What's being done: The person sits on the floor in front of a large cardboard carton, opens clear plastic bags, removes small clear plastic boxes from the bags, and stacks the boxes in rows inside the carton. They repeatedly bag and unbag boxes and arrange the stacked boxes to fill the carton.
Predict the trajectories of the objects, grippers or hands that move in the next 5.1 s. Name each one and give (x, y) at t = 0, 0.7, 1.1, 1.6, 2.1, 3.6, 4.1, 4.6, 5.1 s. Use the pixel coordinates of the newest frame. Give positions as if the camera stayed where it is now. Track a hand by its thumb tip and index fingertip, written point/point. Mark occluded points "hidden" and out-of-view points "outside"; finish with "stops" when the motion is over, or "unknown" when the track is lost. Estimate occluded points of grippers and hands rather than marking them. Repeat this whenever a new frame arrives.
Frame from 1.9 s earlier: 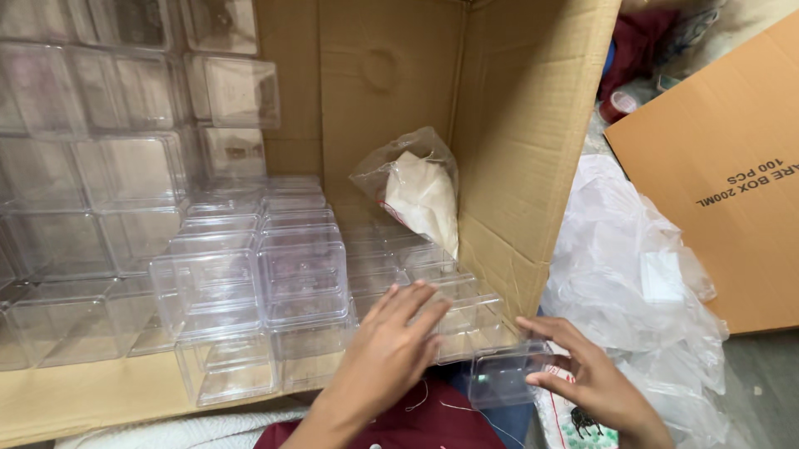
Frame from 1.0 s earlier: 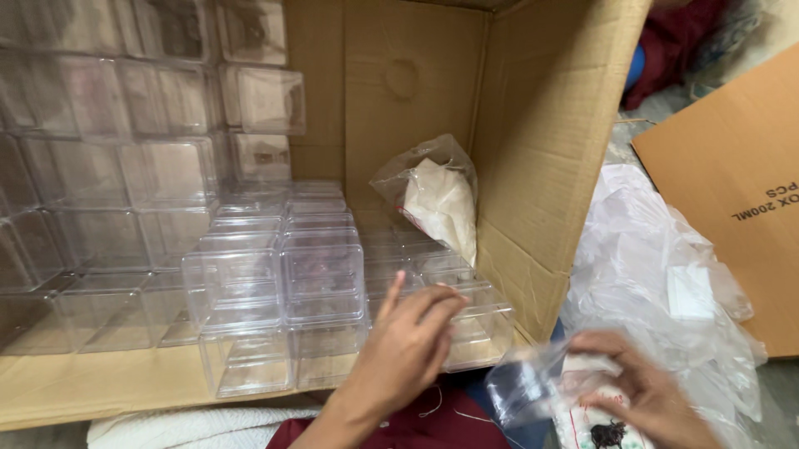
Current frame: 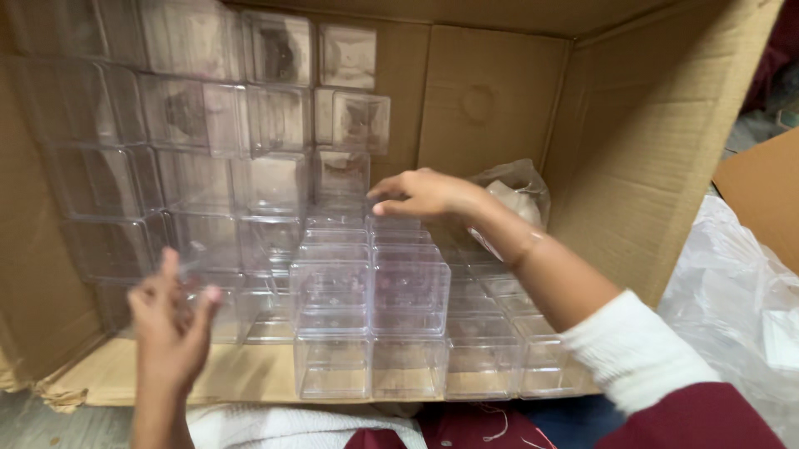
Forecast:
clear plastic box: (397, 215) hidden hidden hidden (392, 174) stops
clear plastic box: (356, 121) (356, 121) (353, 124) (386, 192) (631, 229) (470, 394) (485, 392) (253, 361) (253, 361)
clear square plastic lid: hidden hidden hidden (371, 200) (475, 250) (494, 395) (507, 396) hidden hidden
clear packet of white bags: (512, 202) (512, 202) (512, 202) (512, 202) (512, 202) (512, 202) (512, 202) (512, 202) (500, 220)
left hand: (221, 295)/(175, 251) (310, 206)/(319, 181) (341, 175)/(347, 169) (383, 193)/(383, 164) (436, 246)/(435, 195) (456, 342)/(480, 345) (492, 380)/(475, 318) (221, 365)/(214, 308) (417, 396)/(441, 371)
right hand: (380, 212)/(372, 193) (383, 210)/(363, 191) (401, 206)/(391, 195) (420, 198)/(422, 173) (621, 272)/(631, 228) outside/(504, 329) outside/(513, 326) (531, 342)/(566, 260) (524, 185)/(505, 168)

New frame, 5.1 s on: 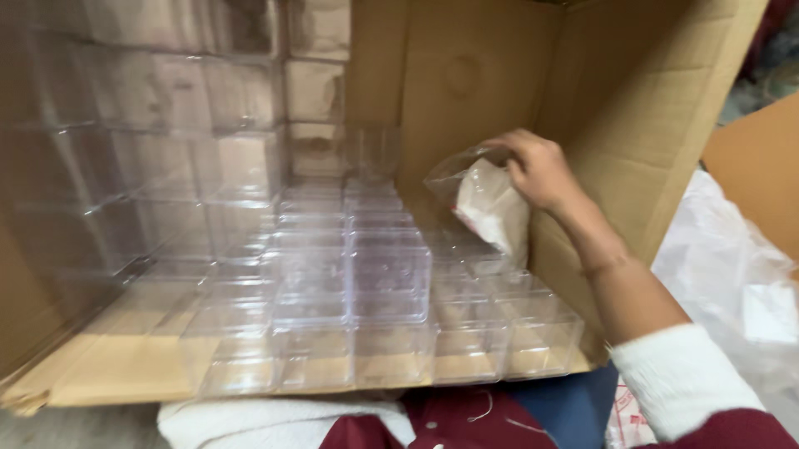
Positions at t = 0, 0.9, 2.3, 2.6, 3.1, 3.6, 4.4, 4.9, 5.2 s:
clear packet of white bags: (487, 202) (492, 213) (507, 191) stops
bunch of thin plastic bags: hidden hidden (492, 421) (490, 425) (567, 362) (427, 408) (432, 427) (454, 412) (433, 433)
left hand: (400, 387)/(424, 361) (434, 374)/(456, 368) outside/(443, 419) (447, 424)/(435, 410) (423, 371)/(406, 358) (451, 376)/(439, 364) (470, 403)/(457, 379) (471, 364)/(454, 359) (490, 380)/(505, 387)
right hand: (511, 164)/(492, 147) (489, 195)/(495, 194) (606, 420)/(524, 349) (584, 427)/(508, 356) (619, 385)/(607, 341) outside (489, 416)/(489, 412) (523, 389)/(503, 376) (552, 374)/(529, 376)

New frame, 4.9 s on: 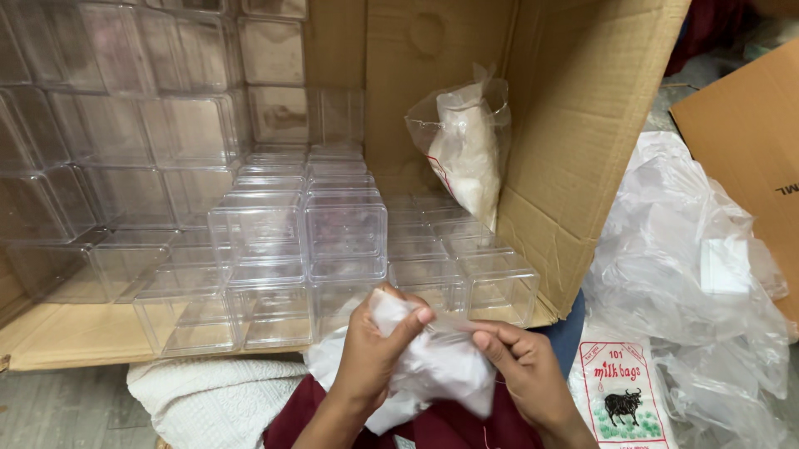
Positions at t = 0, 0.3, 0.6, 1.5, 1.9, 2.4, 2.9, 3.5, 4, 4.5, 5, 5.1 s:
bunch of thin plastic bags: (412, 362) (388, 379) (438, 368) (435, 371) (380, 362) (423, 358) (456, 355) (421, 395) (407, 349) (433, 390) (458, 353) (460, 340)
thin clear plastic bag: hidden (468, 380) (502, 375) (481, 366) (472, 351) (754, 369) (737, 391) (737, 391) hidden hidden hidden hidden
thin clear plastic bag: hidden hidden hidden hidden hidden hidden hidden (435, 381) (432, 341) (464, 375) (566, 370) (732, 308)
left hand: (425, 314)/(411, 312) (443, 328)/(459, 336) (455, 316)/(448, 324) (438, 311)/(449, 303) (422, 273)/(423, 262) (411, 308)/(419, 292) (424, 307)/(445, 314) (378, 316)/(382, 340) (385, 305)/(394, 280) (423, 330)/(420, 322) (458, 300)/(451, 281) (436, 293)/(437, 277)
right hand: (481, 340)/(464, 330) (508, 325)/(488, 328) (585, 330)/(572, 336) (526, 310)/(520, 292) (494, 302)/(460, 294) outside/(787, 392) (546, 328)/(533, 313) (503, 330)/(485, 350) (474, 303)/(458, 273) (503, 329)/(494, 323) (637, 342)/(592, 320) (773, 346)/(730, 319)

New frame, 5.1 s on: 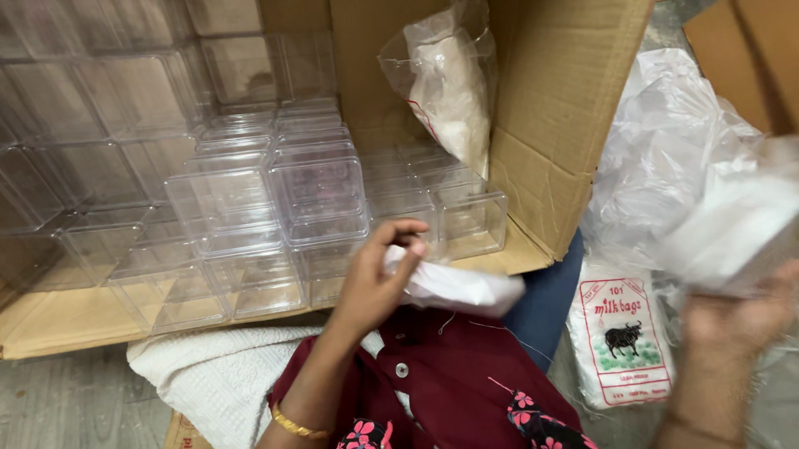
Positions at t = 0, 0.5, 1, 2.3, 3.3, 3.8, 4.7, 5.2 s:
bunch of thin plastic bags: (452, 287) (439, 270) (364, 277) (285, 301) (297, 286) (336, 267) (336, 275) (284, 273)
thin clear plastic bag: hidden hidden hidden (352, 249) (370, 301) (792, 212) hidden hidden
thin clear plastic bag: hidden hidden hidden hidden hidden hidden (356, 273) (404, 140)
left hand: (424, 242)/(425, 226) (391, 231)/(411, 236) (343, 229)/(336, 189) (268, 187)/(271, 148) (327, 177)/(318, 147) (278, 185)/(319, 184) (294, 202)/(305, 215) (290, 156)/(278, 152)
right hand: (778, 265)/(735, 243) (779, 209)/(777, 204) (377, 250)/(381, 248) (376, 157)/(349, 136) (446, 242)/(415, 199) outside (348, 187)/(336, 189) (359, 136)/(356, 141)

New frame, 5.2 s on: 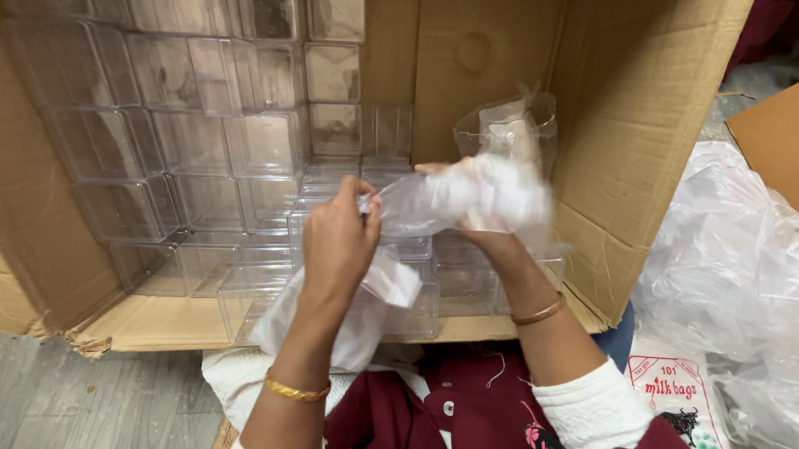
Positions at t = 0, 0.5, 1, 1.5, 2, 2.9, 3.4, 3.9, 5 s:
bunch of thin plastic bags: (356, 306) (370, 300) (313, 319) (324, 311) (354, 315) (399, 303) (433, 318) (436, 335) (364, 274)
thin clear plastic bag: (474, 200) (521, 189) (347, 204) (390, 242) (389, 273) outside hidden hidden hidden
thin clear plastic bag: hidden hidden hidden hidden hidden hidden hidden (435, 365) (410, 213)
clear plastic box: hidden hidden hidden hidden (389, 267) outside hidden hidden hidden
left hand: (377, 203)/(366, 199) (387, 198)/(383, 197) (299, 222)/(304, 226) (317, 206)/(321, 201) (379, 210)/(378, 190) (376, 223)/(400, 220) (441, 252)/(455, 245) (433, 255)/(429, 265) (368, 151)/(378, 155)
right hand: (434, 192)/(430, 196) (459, 225)/(470, 196) (382, 206)/(372, 196) (389, 200)/(386, 200) (373, 293)/(373, 254) outside (464, 272)/(461, 251) (471, 257)/(455, 252) (441, 151)/(436, 150)

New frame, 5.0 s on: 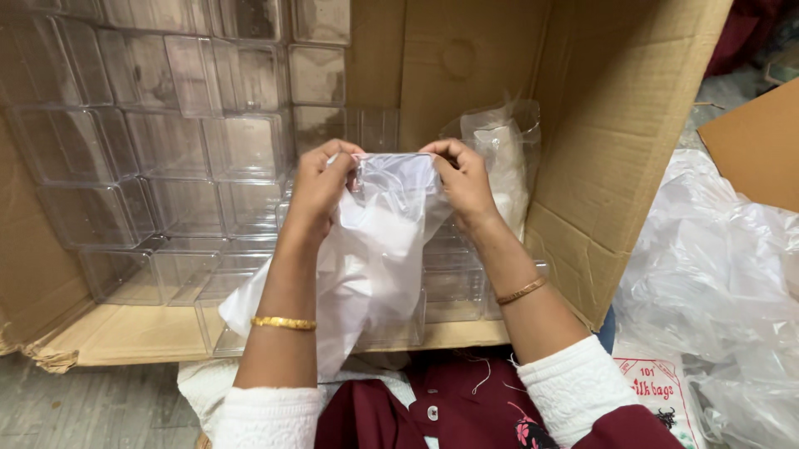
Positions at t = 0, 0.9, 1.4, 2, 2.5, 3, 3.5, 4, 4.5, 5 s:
bunch of thin plastic bags: (350, 281) (373, 318) (371, 360) (388, 350) (391, 350) (372, 364) (403, 358) (386, 347) (485, 315) (476, 275)
thin clear plastic bag: (397, 218) (496, 299) outside hidden hidden hidden hidden hidden hidden hidden
thin clear plastic bag: hidden hidden hidden hidden (436, 316) (502, 340) (539, 345) (479, 347) (641, 350) outside
left hand: (354, 155)/(364, 159) (412, 218)/(414, 215) (375, 273)/(379, 247) (406, 267)/(422, 259) (430, 277)/(416, 284) (484, 286)/(471, 291) (495, 286)/(498, 269) (438, 256)/(437, 246) (522, 233)/(514, 210) (442, 176)/(453, 167)
right hand: (429, 156)/(423, 154) (552, 231)/(512, 224) outside (637, 270)/(621, 256) (459, 289)/(456, 281) (593, 282)/(585, 284) (589, 295)/(583, 279) (500, 267)/(489, 261) (732, 327)/(686, 320) outside

